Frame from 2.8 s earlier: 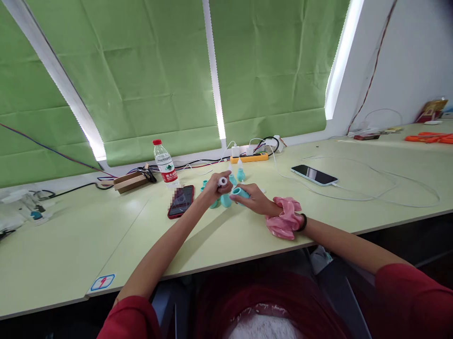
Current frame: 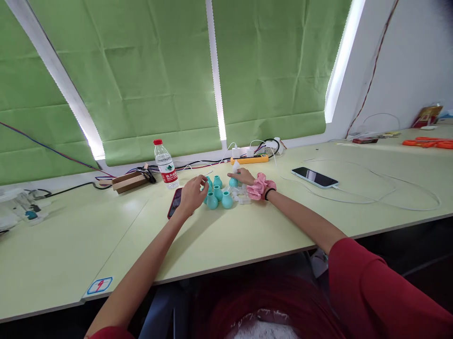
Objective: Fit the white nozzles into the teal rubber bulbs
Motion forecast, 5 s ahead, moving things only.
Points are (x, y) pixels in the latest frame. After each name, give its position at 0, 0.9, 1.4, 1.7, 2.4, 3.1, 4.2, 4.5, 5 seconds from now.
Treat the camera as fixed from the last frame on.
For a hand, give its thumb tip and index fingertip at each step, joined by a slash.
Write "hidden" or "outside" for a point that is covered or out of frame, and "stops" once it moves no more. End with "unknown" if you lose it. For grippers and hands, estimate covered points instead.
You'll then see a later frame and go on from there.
teal rubber bulb: (233, 183) (249, 184) (257, 182) (254, 188) (250, 188) (247, 193) stops
left hand: (206, 184)/(208, 182) (251, 170)/(242, 183) (244, 168)/(239, 179) (244, 174)/(238, 177) (243, 188)/(243, 184) (234, 186)/(234, 183) (231, 185)/(230, 189) stops
right hand: (230, 176)/(235, 176) (245, 191)/(247, 188) (249, 184)/(252, 186) (248, 192)/(252, 192) (236, 193)/(242, 190) (240, 191)/(246, 194) stops

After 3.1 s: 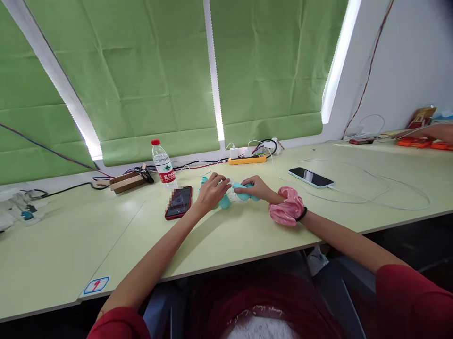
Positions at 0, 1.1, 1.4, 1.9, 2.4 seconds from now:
teal rubber bulb: (243, 193) (242, 195) (242, 195) (243, 195) (248, 183)
white nozzle: (233, 186) (232, 189) (232, 188) (233, 188) (244, 173)
right hand: (236, 190)/(243, 193) (235, 193)/(242, 195) (235, 191)/(243, 195) (234, 191)/(243, 195) (245, 176)/(251, 185)

